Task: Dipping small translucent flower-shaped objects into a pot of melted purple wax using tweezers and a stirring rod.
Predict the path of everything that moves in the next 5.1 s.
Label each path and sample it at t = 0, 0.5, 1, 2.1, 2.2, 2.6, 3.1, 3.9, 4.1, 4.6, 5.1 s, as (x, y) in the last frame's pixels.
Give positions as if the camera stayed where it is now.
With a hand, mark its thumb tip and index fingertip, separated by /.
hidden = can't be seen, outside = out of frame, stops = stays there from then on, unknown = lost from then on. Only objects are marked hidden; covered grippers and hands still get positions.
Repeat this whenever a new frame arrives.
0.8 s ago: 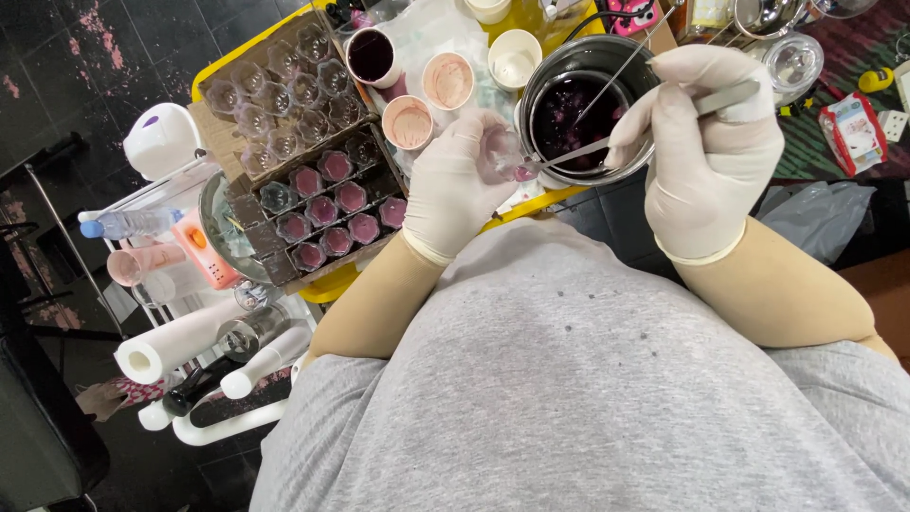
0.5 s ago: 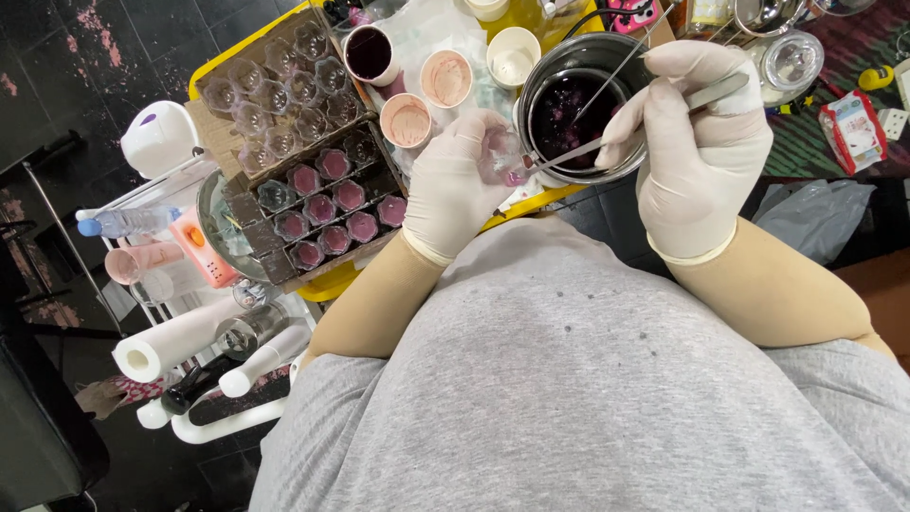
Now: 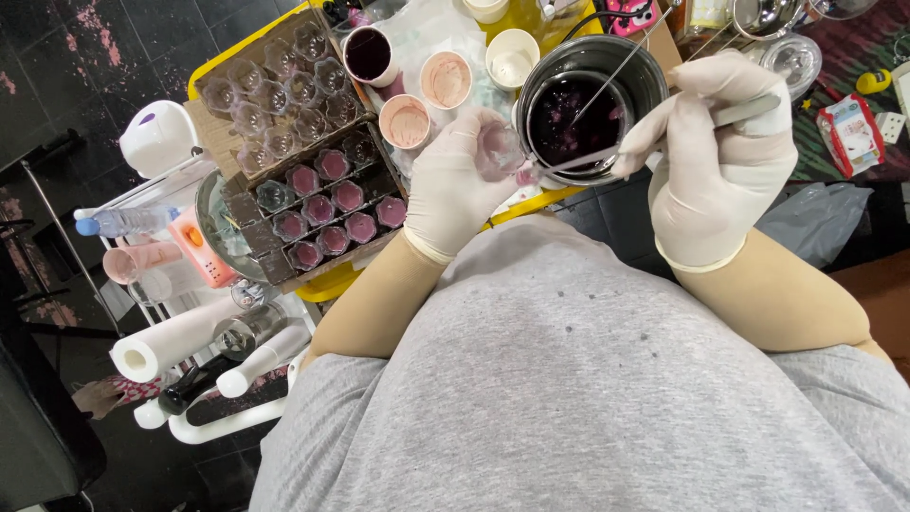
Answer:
translucent flower-shaped mold: (499, 151) (511, 158) (511, 159) (508, 145) (506, 145) (506, 146) (502, 148) (513, 173) (514, 175) (514, 178) (515, 164)
long flat metal spatula: (654, 139) (652, 97) (650, 133) (620, 164) (649, 139) (640, 119) (646, 111) (630, 147) (598, 167) (608, 144) (618, 118)
left hand: (528, 173)/(499, 124) (531, 182)/(518, 135) (532, 179)/(517, 124) (522, 168)/(514, 98) (519, 162)/(508, 99) (525, 172)/(516, 105) (523, 168)/(514, 107) (518, 189)/(533, 137) (513, 186)/(531, 137) (513, 182)/(537, 140) (541, 189)/(529, 131)
right hand: (693, 91)/(688, 84) (701, 48)/(691, 31) (687, 86)/(684, 78) (635, 135)/(617, 129) (697, 112)/(693, 87) (679, 84)/(666, 53) (705, 65)/(688, 43) (635, 161)/(634, 147) (589, 176)/(590, 168) (609, 143)/(619, 135) (639, 92)/(644, 80)

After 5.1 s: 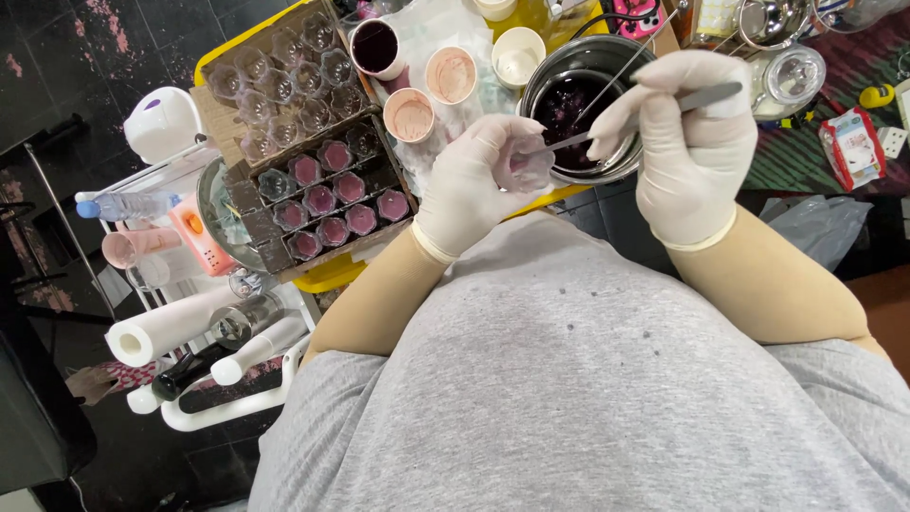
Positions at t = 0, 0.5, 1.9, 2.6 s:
long flat metal spatula: (630, 122) (660, 124) (628, 108) (636, 106)
left hand: (548, 190)/(539, 132) (545, 178)/(527, 129) (529, 173)/(513, 118) (543, 175)/(513, 121)
right hand: (652, 97)/(657, 85) (714, 84)/(708, 71) (682, 69)/(667, 55) (694, 67)/(680, 56)

